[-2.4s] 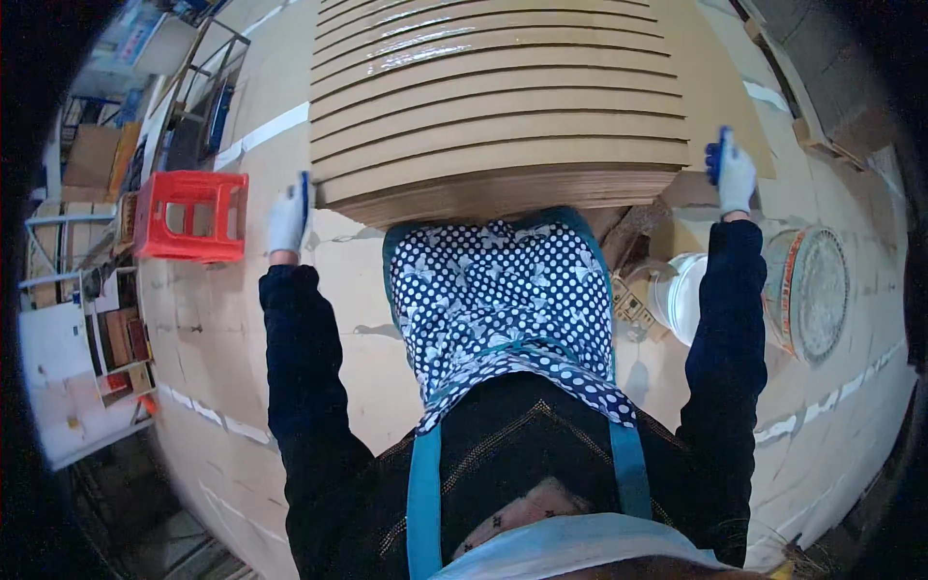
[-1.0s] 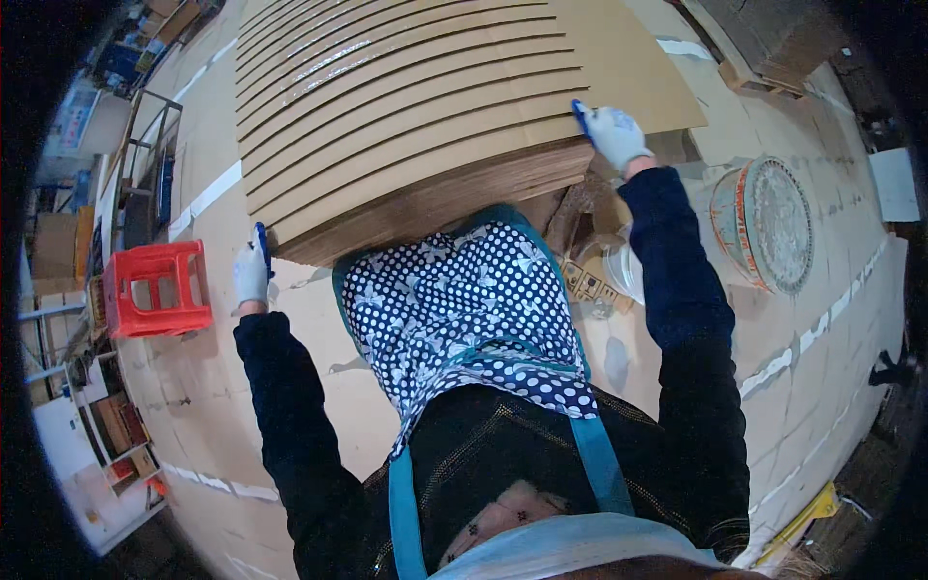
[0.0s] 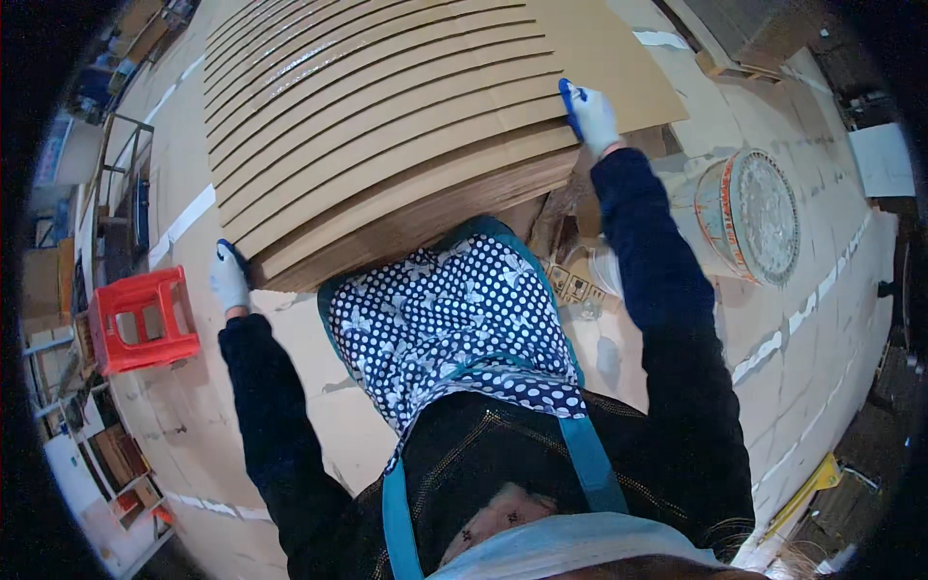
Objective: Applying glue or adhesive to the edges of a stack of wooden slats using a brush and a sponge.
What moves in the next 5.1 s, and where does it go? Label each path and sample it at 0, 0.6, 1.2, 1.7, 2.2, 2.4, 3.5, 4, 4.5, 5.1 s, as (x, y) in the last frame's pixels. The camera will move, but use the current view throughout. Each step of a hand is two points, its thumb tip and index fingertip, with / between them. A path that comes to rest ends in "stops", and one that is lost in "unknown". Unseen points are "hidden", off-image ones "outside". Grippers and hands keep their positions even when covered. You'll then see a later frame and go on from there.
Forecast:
fanned bunch of brown cardboard sheets: (380, 80) (365, 68) (355, 51) (359, 56) (375, 74) (378, 95) (370, 85) (363, 72) (369, 73) (376, 76)
left hand: (216, 240)/(225, 252) (232, 207)/(239, 222) (247, 203)/(249, 206) (239, 245)/(245, 247) (215, 262)/(219, 252) (215, 266)/(211, 258) (234, 229)/(238, 245) (237, 208)/(247, 225) (239, 248)/(255, 265) (208, 261)/(217, 255)
right hand: (571, 79)/(574, 99) (546, 49)/(553, 69) (542, 86)/(560, 70) (551, 83)/(562, 97) (578, 94)/(591, 113) (594, 94)/(590, 101) (578, 77)/(589, 90) (558, 55)/(566, 70) (576, 82)/(585, 98) (600, 79)/(587, 92)

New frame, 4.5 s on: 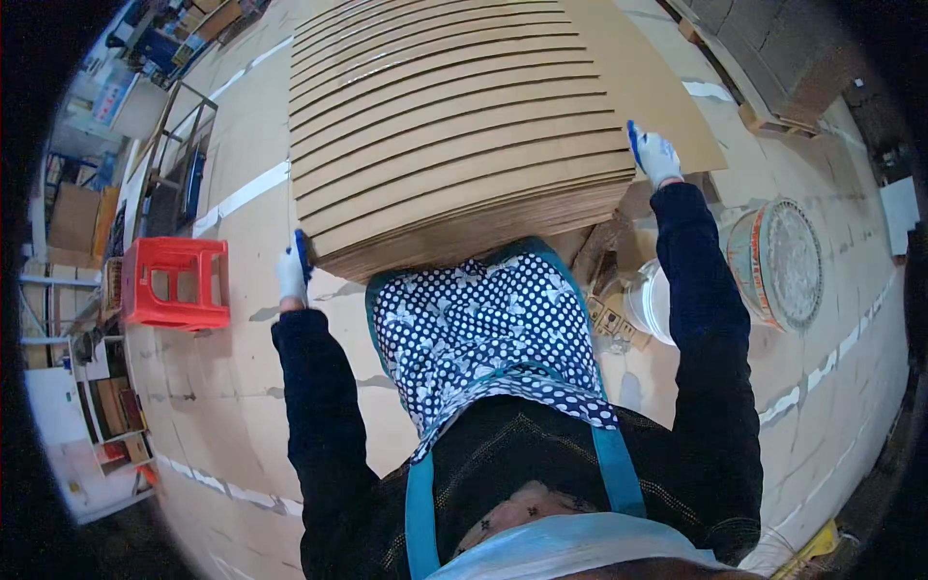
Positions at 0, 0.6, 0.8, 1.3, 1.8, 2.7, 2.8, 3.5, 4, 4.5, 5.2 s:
wide wooden-handled glue brush: (603, 275) (603, 275) (603, 275) (603, 275) (603, 275) (603, 275) (603, 275) (603, 275) (606, 270) (680, 294) (708, 301)
fanned bunch of brown cardboard sheets: (442, 94) (450, 98) (449, 114) (448, 121) (443, 114) (440, 95) stops
left hand: (299, 228)/(310, 248) (270, 230)/(278, 229) (283, 241)/(294, 244) (289, 226)/(298, 238) (281, 214)/(284, 228) (298, 205)/(307, 212) (296, 200)/(306, 210) (309, 179)/(297, 193) stops
right hand: (623, 125)/(629, 141) (643, 124)/(632, 134) (633, 136)/(627, 148) (620, 126)/(623, 142) (630, 115)/(633, 127) (605, 117)/(611, 127) (604, 114)/(611, 124) (604, 288)/(604, 287) (617, 275)/(616, 271) (680, 294)/(681, 295) (724, 316)/(712, 320)

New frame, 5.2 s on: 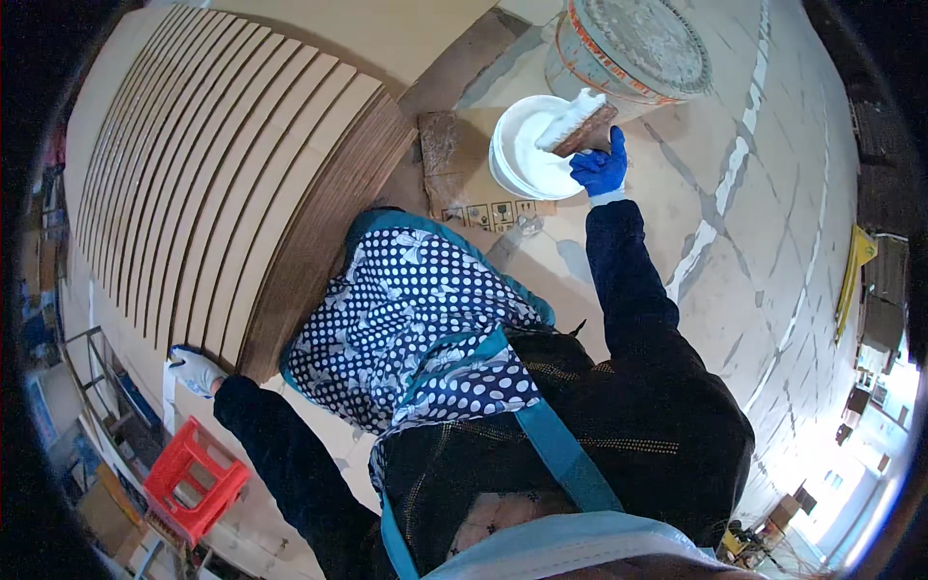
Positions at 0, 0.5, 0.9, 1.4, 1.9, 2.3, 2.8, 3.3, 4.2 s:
wide wooden-handled glue brush: (583, 128) (571, 134) (559, 61) (181, 234) (146, 194) (191, 232) (147, 230) (113, 208) (182, 259)
left hand: (174, 346)/(178, 356) (166, 345)/(162, 362) (131, 304)/(145, 315) (137, 296)/(148, 309) stops
right hand: (613, 129)/(603, 142) (562, 166)/(554, 148) (570, 109)/(573, 77) (165, 232)/(177, 211) (122, 196)/(140, 179) (160, 234)/(176, 206) (129, 239)/(140, 212) (104, 214)/(110, 194) (157, 258)/(165, 238)

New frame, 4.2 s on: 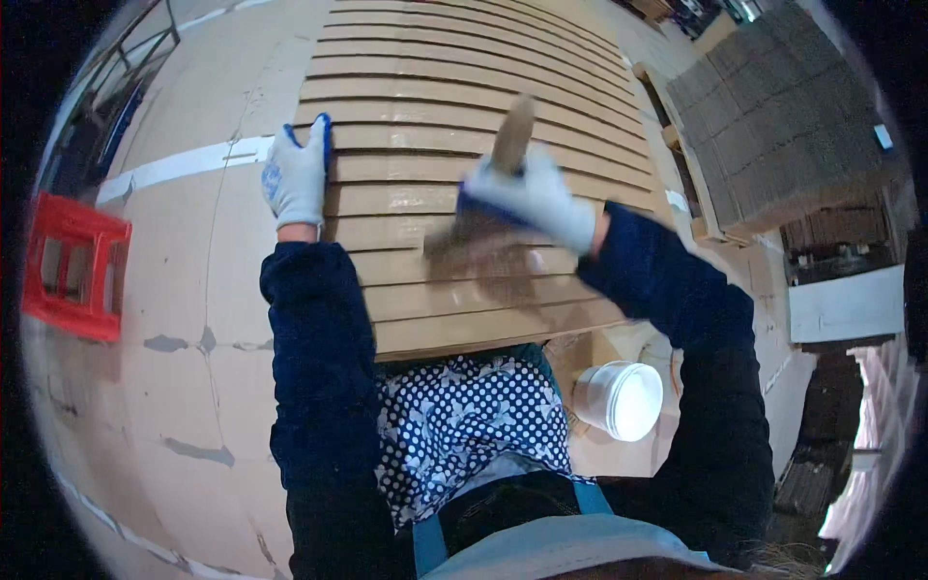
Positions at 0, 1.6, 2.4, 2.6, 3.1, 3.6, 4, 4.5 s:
wide wooden-handled glue brush: (486, 217) (489, 163) (443, 294) (440, 146) (447, 340) (470, 337) (440, 366) (442, 297)
right hand: (475, 175)/(477, 168) (461, 99)/(468, 99) (435, 271)/(450, 258) (431, 127)/(448, 120) (457, 321)/(461, 313) (483, 326)/(482, 322) (439, 355)/(440, 347) (442, 275)/(445, 267)

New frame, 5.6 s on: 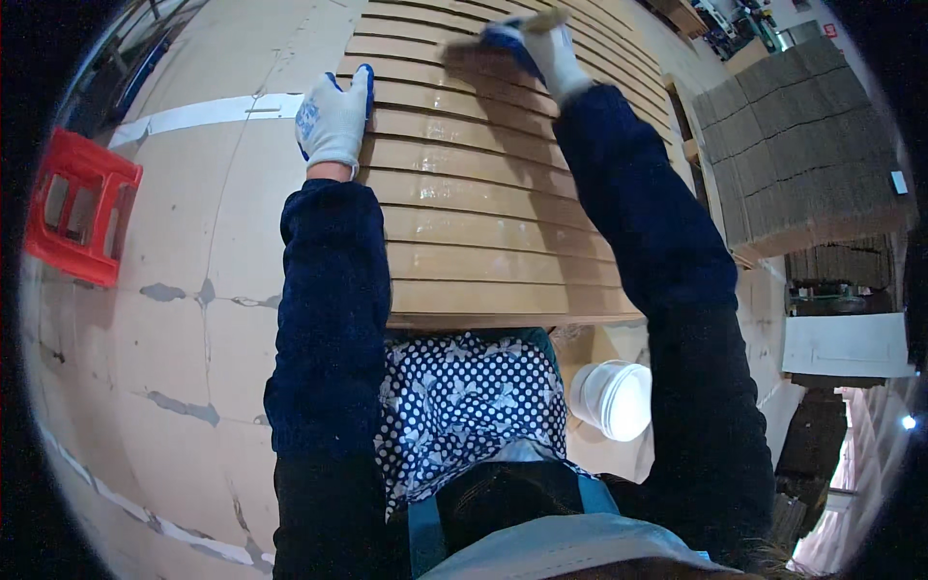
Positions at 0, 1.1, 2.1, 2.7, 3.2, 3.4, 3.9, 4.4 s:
wide wooden-handled glue brush: (490, 48) (490, 181) (638, 403) (625, 417) (641, 418) (633, 418) (687, 315) (595, 245)
left hand: (367, 69)/(337, 91) (373, 67)/(334, 80) (341, 57)/(294, 76) (328, 53)/(287, 73) (315, 57)/(290, 62) (329, 67)/(296, 67) (348, 67)/(302, 83) (347, 68)/(301, 88)
right hand: (488, 27)/(494, 37) (475, 191)/(482, 184) (644, 403)/(641, 403) (632, 418)/(632, 411) (648, 425)/(646, 417) (618, 421)/(623, 416) (677, 341)/(687, 331) (594, 196)/(590, 199)

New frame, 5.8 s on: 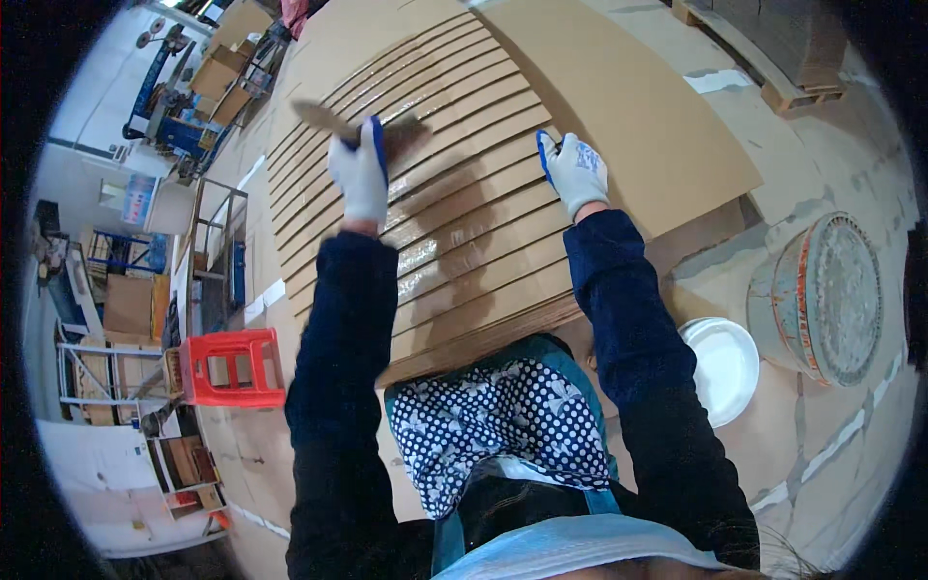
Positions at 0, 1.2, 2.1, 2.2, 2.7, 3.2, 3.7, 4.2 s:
wide wooden-handled glue brush: (371, 135) (412, 263) (379, 188) (400, 206) (425, 143) (437, 161) (485, 265) (753, 346)
left hand: (369, 123)/(369, 132) (396, 223)/(402, 242) (370, 164)/(367, 177) (387, 165)/(384, 181) (430, 123)/(422, 139) (441, 141)/(433, 157) (486, 279)/(456, 221) (290, 302)/(302, 304)
right hand: (544, 134)/(565, 149) (536, 136)/(560, 149) (538, 139)/(562, 151) (538, 139)/(562, 151) (537, 140)/(560, 151) (537, 136)/(562, 142) (450, 264)/(464, 245) (780, 360)/(768, 340)

